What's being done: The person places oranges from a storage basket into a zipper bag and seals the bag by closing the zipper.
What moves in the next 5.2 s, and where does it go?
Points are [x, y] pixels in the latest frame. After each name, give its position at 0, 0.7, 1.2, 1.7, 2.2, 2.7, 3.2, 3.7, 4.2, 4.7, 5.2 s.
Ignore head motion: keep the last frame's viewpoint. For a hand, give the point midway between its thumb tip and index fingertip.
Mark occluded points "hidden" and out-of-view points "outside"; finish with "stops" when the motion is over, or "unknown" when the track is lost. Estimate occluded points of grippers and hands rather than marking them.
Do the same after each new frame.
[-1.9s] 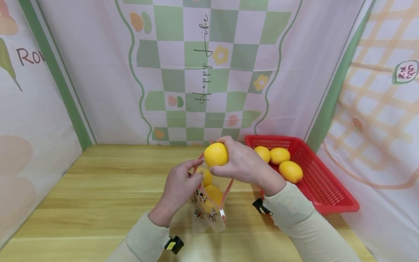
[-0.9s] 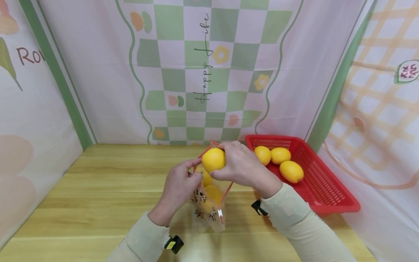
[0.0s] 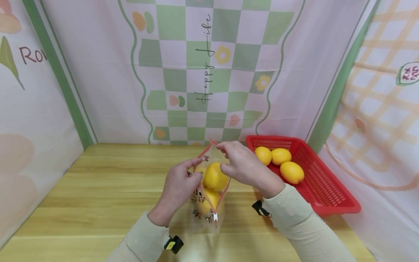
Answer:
right hand: [228, 156] [226, 156] [227, 153] [234, 146] [248, 140] [264, 135] [272, 136] [278, 138] [286, 142] [287, 146] [286, 153]

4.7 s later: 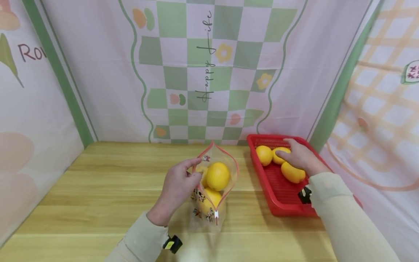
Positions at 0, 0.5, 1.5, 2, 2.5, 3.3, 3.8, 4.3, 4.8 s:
yellow-orange fruit: [293, 172] [293, 172] [293, 172] [293, 172] [292, 174] [288, 177] stops
right hand: [289, 146] [287, 153] [290, 161] [294, 164] [295, 168] [289, 169] stops

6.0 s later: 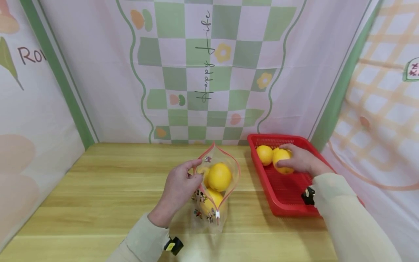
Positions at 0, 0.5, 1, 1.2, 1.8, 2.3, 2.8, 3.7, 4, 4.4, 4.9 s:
yellow-orange fruit: [283, 162] [276, 153] [267, 151] [264, 151] [252, 151] [243, 149] [241, 147] [231, 155] [230, 158] [227, 160] [222, 164]
right hand: [286, 156] [280, 146] [273, 144] [270, 143] [258, 145] [251, 143] [247, 141] [235, 150] [233, 153] [231, 156] [226, 161]

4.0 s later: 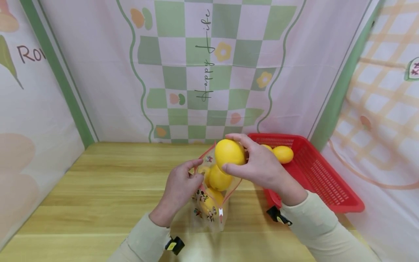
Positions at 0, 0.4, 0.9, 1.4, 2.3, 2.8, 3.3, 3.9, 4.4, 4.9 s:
yellow-orange fruit: [230, 156] [228, 158] [222, 162] [216, 164] [211, 172] [215, 206] stops
left hand: [211, 168] [211, 168] [210, 169] [210, 169] [210, 169] [210, 169] [211, 167] [207, 158] stops
right hand: [233, 152] [231, 155] [227, 160] [224, 162] [223, 164] [231, 159] [239, 159] [232, 146] [232, 145] [235, 148]

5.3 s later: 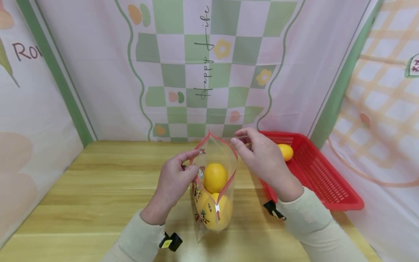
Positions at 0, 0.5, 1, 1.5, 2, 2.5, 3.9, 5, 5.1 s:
right hand: [243, 139] [265, 124] [273, 125] [275, 131] [276, 137] [272, 142] [270, 148] [268, 156] [268, 156]

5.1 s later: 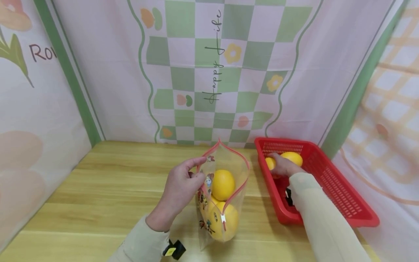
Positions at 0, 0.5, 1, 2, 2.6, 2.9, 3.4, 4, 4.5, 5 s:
yellow-orange fruit: [273, 166] [274, 168] [275, 161] [276, 145] [272, 139] [267, 137] [259, 136] [243, 146] [235, 156] [234, 160]
right hand: [276, 163] [278, 165] [280, 158] [281, 141] [275, 134] [271, 133] [262, 134] [246, 145] [237, 156] [236, 160]

